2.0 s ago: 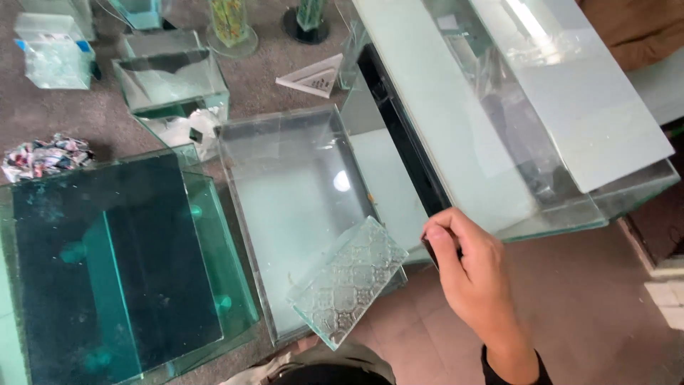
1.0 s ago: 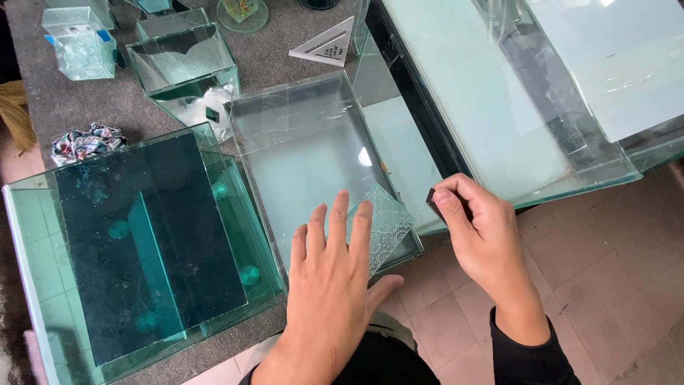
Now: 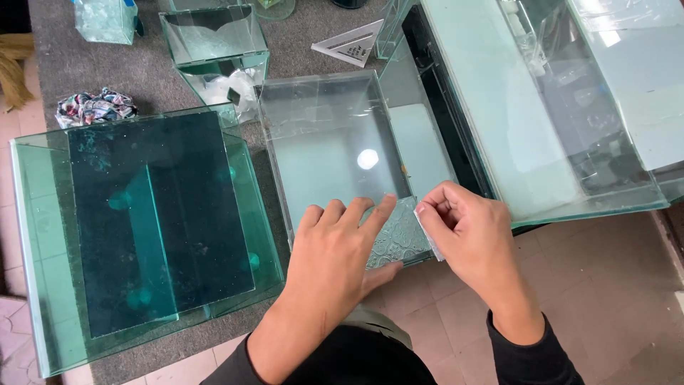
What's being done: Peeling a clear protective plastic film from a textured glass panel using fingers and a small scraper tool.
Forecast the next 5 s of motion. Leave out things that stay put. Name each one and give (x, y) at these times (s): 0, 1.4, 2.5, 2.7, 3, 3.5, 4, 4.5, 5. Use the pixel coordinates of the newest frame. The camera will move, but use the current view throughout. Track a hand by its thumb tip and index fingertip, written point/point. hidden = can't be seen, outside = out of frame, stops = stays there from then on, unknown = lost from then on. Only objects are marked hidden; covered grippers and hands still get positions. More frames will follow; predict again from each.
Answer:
small black scraper blade: (430, 234) (429, 230) (438, 215) (426, 223) (417, 224) (407, 223) (403, 226) (404, 253) (406, 249)
right hand: (424, 207)/(429, 224) (422, 206)/(426, 219) (435, 192)/(437, 203) (426, 206)/(427, 214) (417, 206)/(421, 213) (410, 206)/(412, 213) (405, 210)/(409, 216) (410, 235)/(413, 241) (407, 243)/(411, 252)

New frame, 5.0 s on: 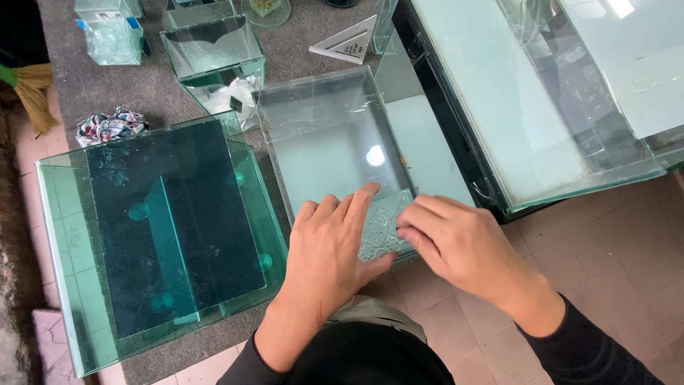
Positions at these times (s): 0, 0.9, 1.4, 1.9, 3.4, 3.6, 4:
small black scraper blade: (404, 237) (468, 207) (464, 222) (458, 223) (434, 251) stops
left hand: (390, 254)/(374, 194) (412, 223)/(395, 182) (402, 153)/(374, 184) (444, 193)/(427, 212) (384, 166)/(350, 183) (403, 179)/(371, 196) (377, 196)/(368, 197)
right hand: (404, 232)/(409, 240) (474, 178)/(463, 196) (469, 193)/(454, 212) (463, 192)/(456, 213) (429, 226)/(427, 242) stops

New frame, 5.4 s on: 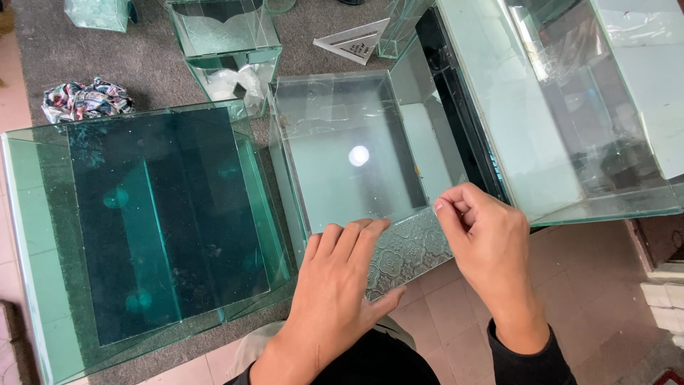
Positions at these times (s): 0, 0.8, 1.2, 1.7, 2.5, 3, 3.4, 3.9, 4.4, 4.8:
small black scraper blade: (445, 227) (428, 236) (439, 228) (438, 245) (422, 265) (452, 250) (437, 248) (444, 229) (438, 231) (446, 261)
right hand: (446, 203)/(444, 213) (426, 212)/(433, 229) (438, 206)/(444, 223) (441, 222)/(442, 230) (423, 238)/(428, 246) (446, 236)/(450, 246) (441, 226)/(445, 234) (439, 211)/(444, 222) (431, 215)/(433, 224) (438, 232)/(441, 254)

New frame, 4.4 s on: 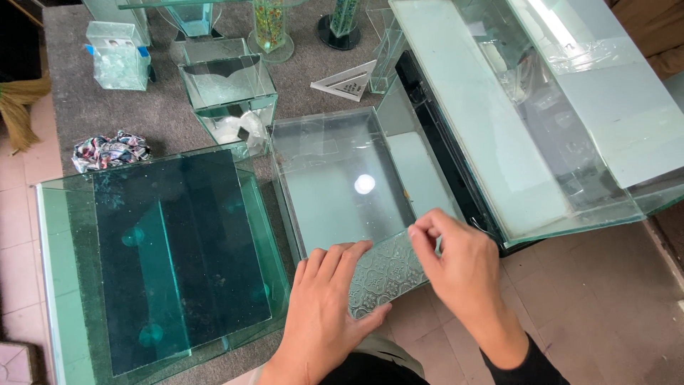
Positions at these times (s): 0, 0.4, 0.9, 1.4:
textured glass panel: (372, 280) (373, 280) (391, 273) (391, 273)
small black scraper blade: (419, 251) (426, 279) (445, 278) (471, 286)
left hand: (387, 308)/(371, 246) (388, 308)/(371, 241) (427, 303)/(396, 322) (403, 288)/(380, 310)
right hand: (411, 237)/(415, 245) (416, 251)/(421, 272) (444, 246)/(442, 269) (473, 260)/(453, 274)

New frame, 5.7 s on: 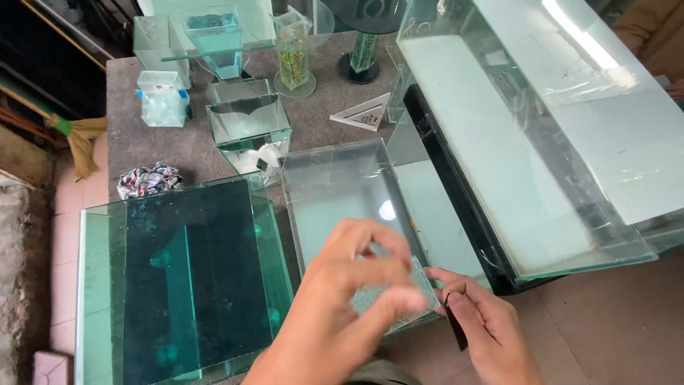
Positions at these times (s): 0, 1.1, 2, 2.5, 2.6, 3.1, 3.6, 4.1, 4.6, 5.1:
textured glass panel: (379, 299) (378, 307) (381, 302) (378, 308) (380, 308) (365, 307) (362, 309) stops
small black scraper blade: (455, 322) (446, 321) (449, 320) (449, 326) (454, 318) (411, 297) (397, 298) (382, 301) (391, 298) (365, 313)
left hand: (417, 303)/(398, 311) (388, 235)/(368, 264) (401, 321)/(403, 267) (393, 333)/(368, 293) (393, 353)/(366, 282) (362, 357)/(331, 279) (361, 356)/(336, 273) (359, 354)/(333, 272) stops
right hand: (456, 294)/(440, 312) (442, 297)/(441, 313) (443, 297)/(443, 314) (444, 301)/(444, 320) (451, 292)/(447, 311) (410, 270)/(419, 289) (397, 270)/(404, 284) (381, 277)/(388, 289) (381, 272)/(388, 285) (362, 288)/(371, 301)

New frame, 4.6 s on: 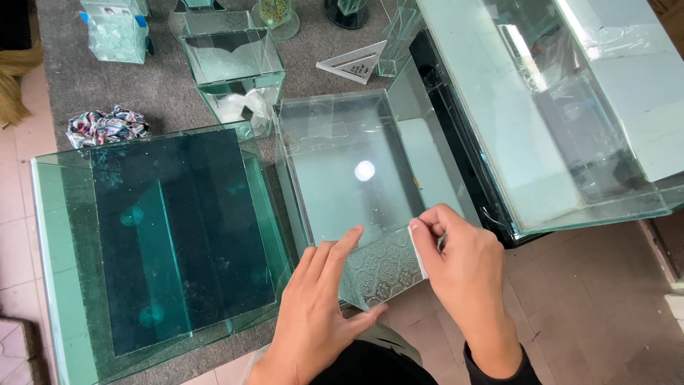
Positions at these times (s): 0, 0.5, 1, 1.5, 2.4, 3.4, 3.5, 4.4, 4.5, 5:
small black scraper blade: (418, 251) (392, 267) (390, 268) (396, 265) (383, 259) (382, 270) (402, 253) (410, 249) (412, 249) (403, 250)
left hand: (385, 306)/(359, 228) (382, 306)/(359, 227) (383, 306)/(359, 228) (384, 305)/(360, 228) (384, 307)/(357, 229) (382, 306)/(348, 222) (383, 308)/(356, 229) (387, 305)/(368, 245) (387, 303)/(369, 252) (393, 312)/(365, 252)
right hand: (408, 226)/(414, 239) (389, 242)/(398, 255) (389, 240)/(397, 255) (390, 240)/(396, 255) (379, 233)/(389, 250) (375, 239)/(383, 257) (393, 224)/(397, 245) (410, 231)/(410, 247) (412, 231)/(412, 247) (397, 235)/(401, 244)

